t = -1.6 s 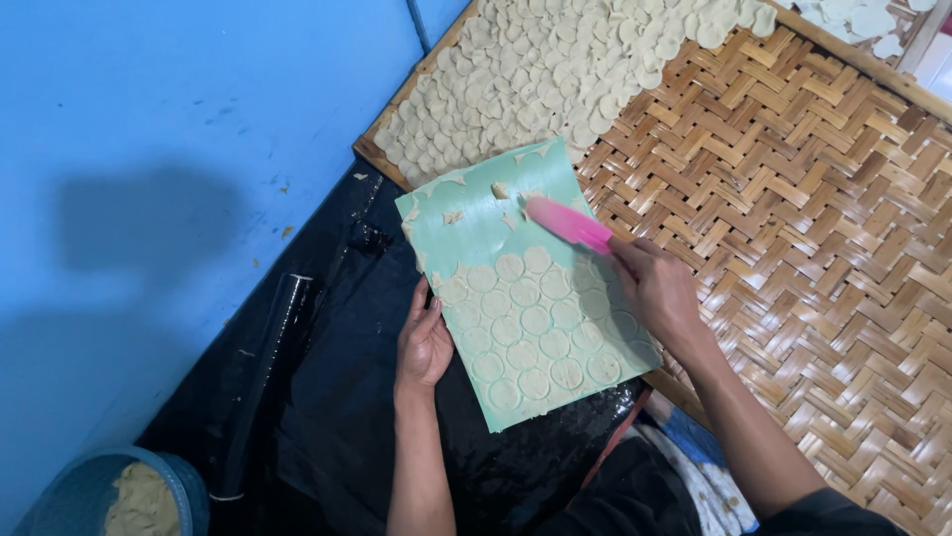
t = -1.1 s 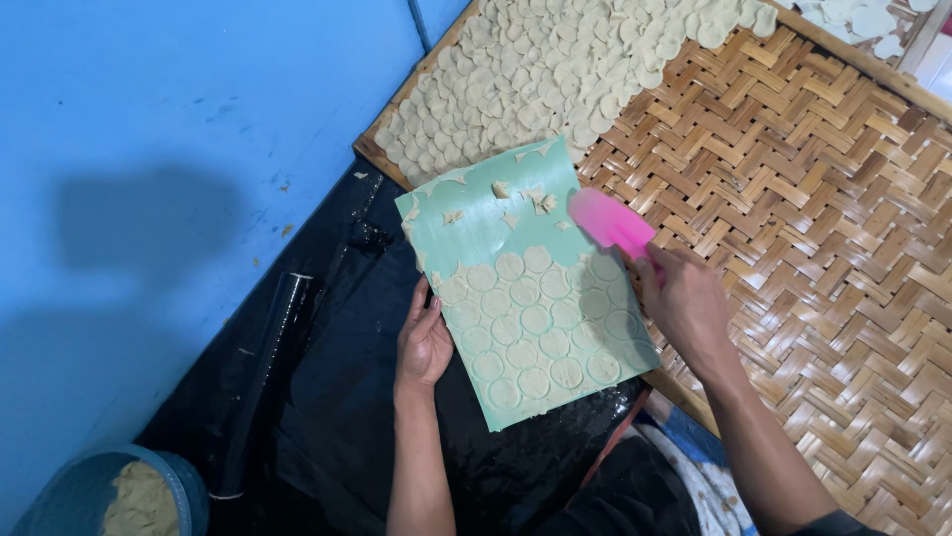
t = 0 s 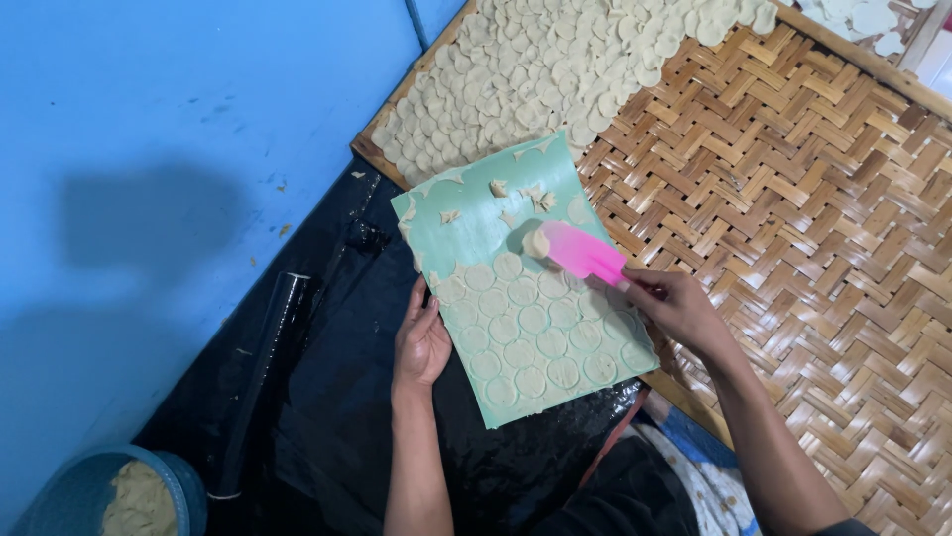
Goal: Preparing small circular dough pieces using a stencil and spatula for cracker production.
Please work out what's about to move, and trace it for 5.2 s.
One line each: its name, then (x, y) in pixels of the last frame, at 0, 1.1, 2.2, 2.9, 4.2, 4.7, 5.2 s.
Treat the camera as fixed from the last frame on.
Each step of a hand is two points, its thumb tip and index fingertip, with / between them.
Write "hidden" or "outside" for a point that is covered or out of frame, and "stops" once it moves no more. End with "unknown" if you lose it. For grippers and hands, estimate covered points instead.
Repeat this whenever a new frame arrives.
green plastic sheet with dough circles: (524, 280) (521, 281) (536, 279) (515, 219) (554, 232) (568, 245) (548, 261)
pink spatula: (592, 258) (771, 54) (675, 214) (574, 277) (628, 279) (643, 284) (646, 297)
small round dough piece: (535, 241) (746, 9) hidden hidden hidden hidden hidden
left hand: (435, 300)/(434, 270) (434, 300)/(434, 269) (453, 263)/(455, 253) (486, 284)/(462, 270) (510, 344)/(486, 298) (457, 246)/(434, 252) (452, 283)/(455, 274)
right hand: (627, 294)/(622, 279) (776, 104)/(787, 79) (652, 269)/(667, 261) (527, 308)/(523, 303) (575, 324)/(596, 300) (599, 330)/(618, 317) (617, 341)/(629, 307)

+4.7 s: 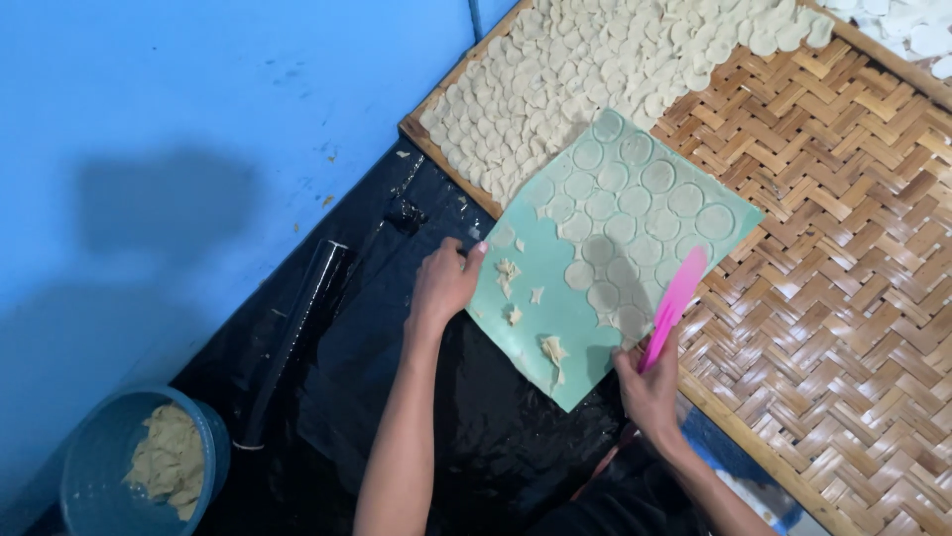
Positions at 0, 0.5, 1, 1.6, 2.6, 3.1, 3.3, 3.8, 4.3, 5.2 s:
green plastic sheet with dough circles: (598, 256) (573, 272) (512, 267) (509, 260) (511, 262) (509, 263) (506, 265) (516, 266) (545, 279) (553, 285)
pink spatula: (672, 307) (673, 321) (657, 262) (599, 292) (602, 289) (583, 283) (583, 288) (685, 217) (791, 81) (802, 167)
small round dough piece: hidden hidden hidden (531, 271) (533, 272) (530, 273) (530, 276) (636, 184) (754, 45) hidden
left hand: (481, 245)/(459, 247) (472, 284)/(476, 273) (466, 315)/(476, 297) (472, 324)/(472, 297) (473, 326)/(476, 301) (475, 326)/(478, 301) (474, 327)/(480, 304) (475, 320)/(479, 294) (491, 316)/(499, 293) (495, 319)/(502, 299)
right hand: (619, 348)/(641, 337) (636, 363)/(654, 329) (658, 312)/(682, 305) (627, 332)/(631, 315) (627, 327)/(632, 313) (611, 318)/(615, 305) (613, 317)/(617, 306) (704, 260)/(705, 254) (793, 116)/(808, 119) (785, 214)/(806, 202)

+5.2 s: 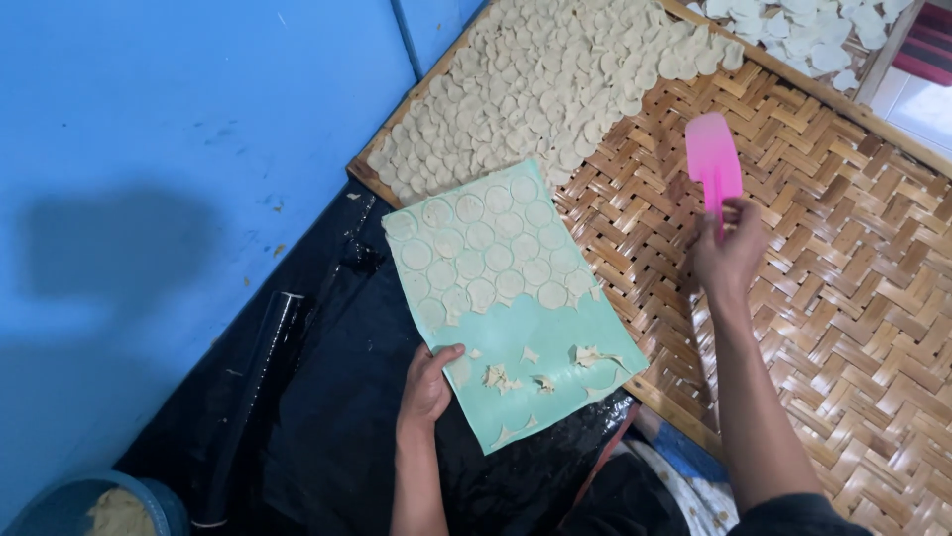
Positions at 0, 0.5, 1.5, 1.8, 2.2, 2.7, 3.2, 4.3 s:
pink spatula: (716, 170) (575, 262) (556, 290) (549, 290) (556, 290) (650, 177) (691, 95) (539, 300)
small round dough piece: (510, 283) (505, 278) (500, 279) (500, 276) (508, 277) (611, 148) (656, 67) hidden
right hand: (709, 213)/(724, 201) (604, 297)/(613, 282) (583, 319)/(594, 311) (577, 321)/(586, 310) (584, 319)/(590, 325) (663, 213)/(667, 218) (695, 125)/(702, 132) (574, 334)/(581, 315)

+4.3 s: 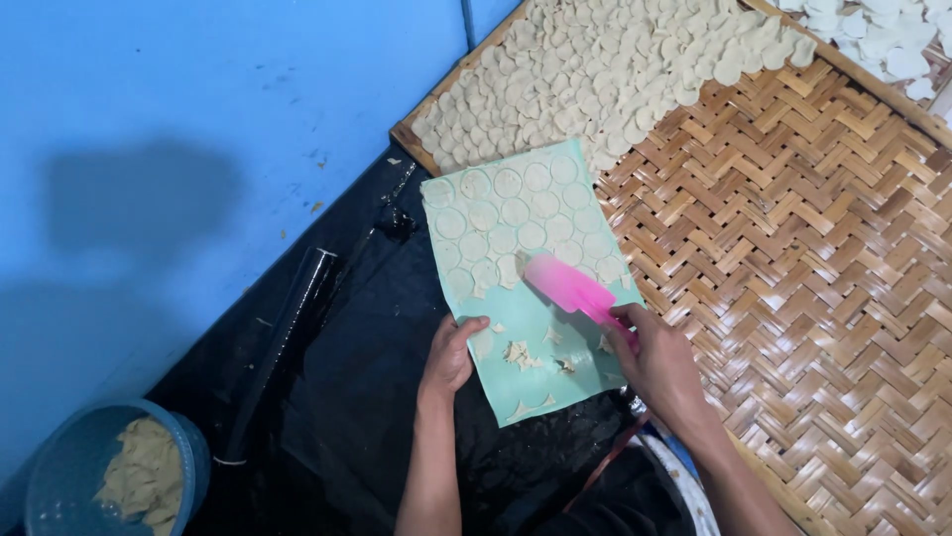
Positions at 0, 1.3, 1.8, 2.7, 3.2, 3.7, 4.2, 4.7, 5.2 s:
pink spatula: (577, 292) (580, 281) (583, 287) (564, 278) (552, 299) (598, 303) (579, 291) (559, 296) (688, 197)
small round dough piece: (509, 270) (512, 270) (512, 270) (511, 269) (506, 272) (510, 270) (510, 269) (507, 280) (649, 164)
right hand: (610, 330)/(618, 312) (602, 317)/(614, 313) (603, 324)/(618, 322) (587, 313)/(594, 303) (589, 334)/(593, 320) (622, 335)/(637, 333) (605, 326)/(616, 321) (589, 328)/(596, 320) (700, 235)/(710, 235)

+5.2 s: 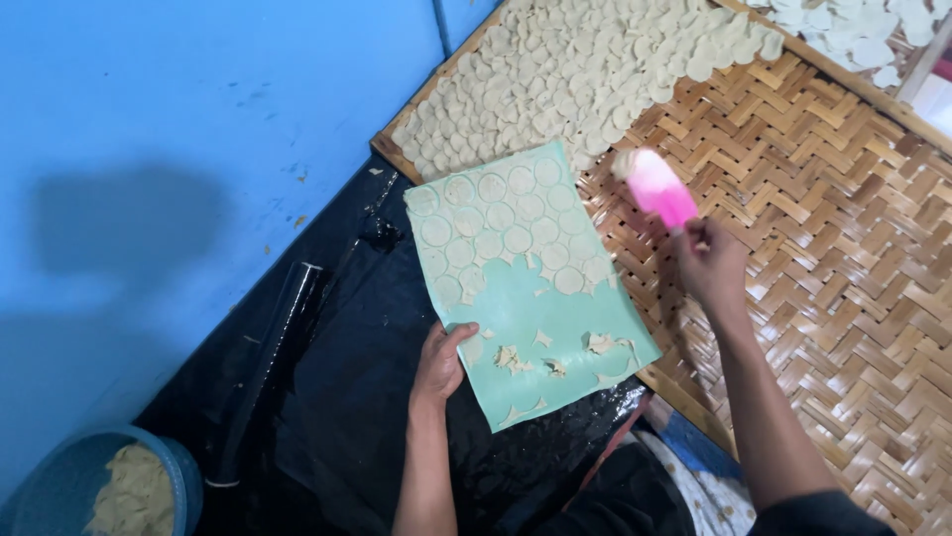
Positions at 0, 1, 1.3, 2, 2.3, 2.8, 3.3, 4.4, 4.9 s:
pink spatula: (665, 194) (731, 96) (626, 224) (636, 297) (626, 296) (617, 303) (681, 172) (549, 267) (529, 281)
small round dough piece: (625, 164) (689, 79) hidden hidden hidden hidden hidden hidden hidden
small round dough piece: (568, 280) (571, 284) (573, 281) (574, 281) (574, 281) (569, 289) (646, 146) hidden hidden
right hand: (679, 230)/(689, 230) (722, 141)/(749, 127) (658, 262)/(659, 248) (661, 336)/(673, 324) (653, 336)/(662, 328) (651, 340)/(648, 336) (690, 205)/(699, 205) (584, 301)/(587, 286) (558, 314)/(567, 304)

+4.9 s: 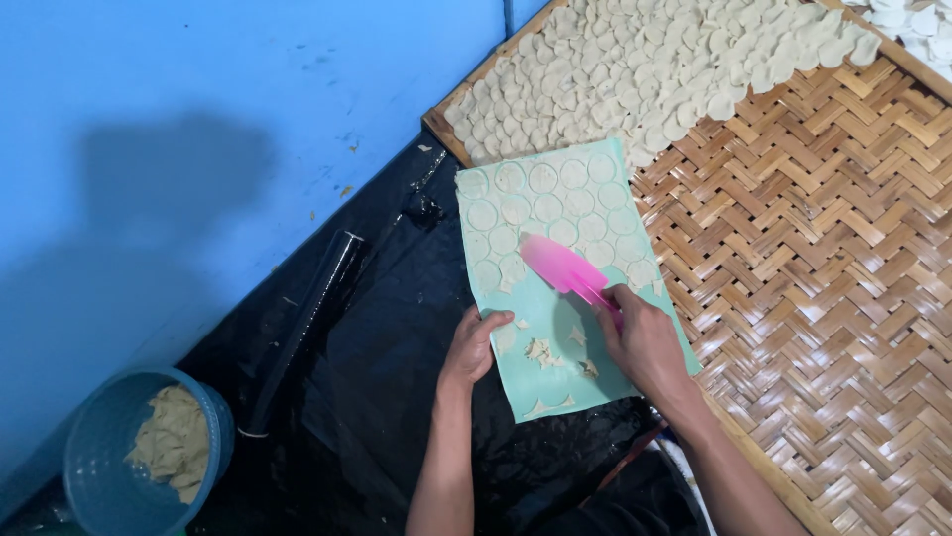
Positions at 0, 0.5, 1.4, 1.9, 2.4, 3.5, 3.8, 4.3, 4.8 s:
pink spatula: (570, 272) (566, 274) (654, 220) (738, 152) (743, 140) (551, 310) (577, 302) (582, 290) (535, 273)
small round dough piece: (512, 266) (514, 263) (619, 188) (708, 120) hidden hidden hidden hidden hidden
right hand: (596, 309)/(606, 300) (593, 308)/(598, 295) (673, 261)/(666, 269) (742, 185)/(743, 193) (751, 189)/(763, 173) (594, 333)/(587, 314) (612, 338)/(614, 319) (611, 325)/(620, 314) (567, 306)/(571, 293)

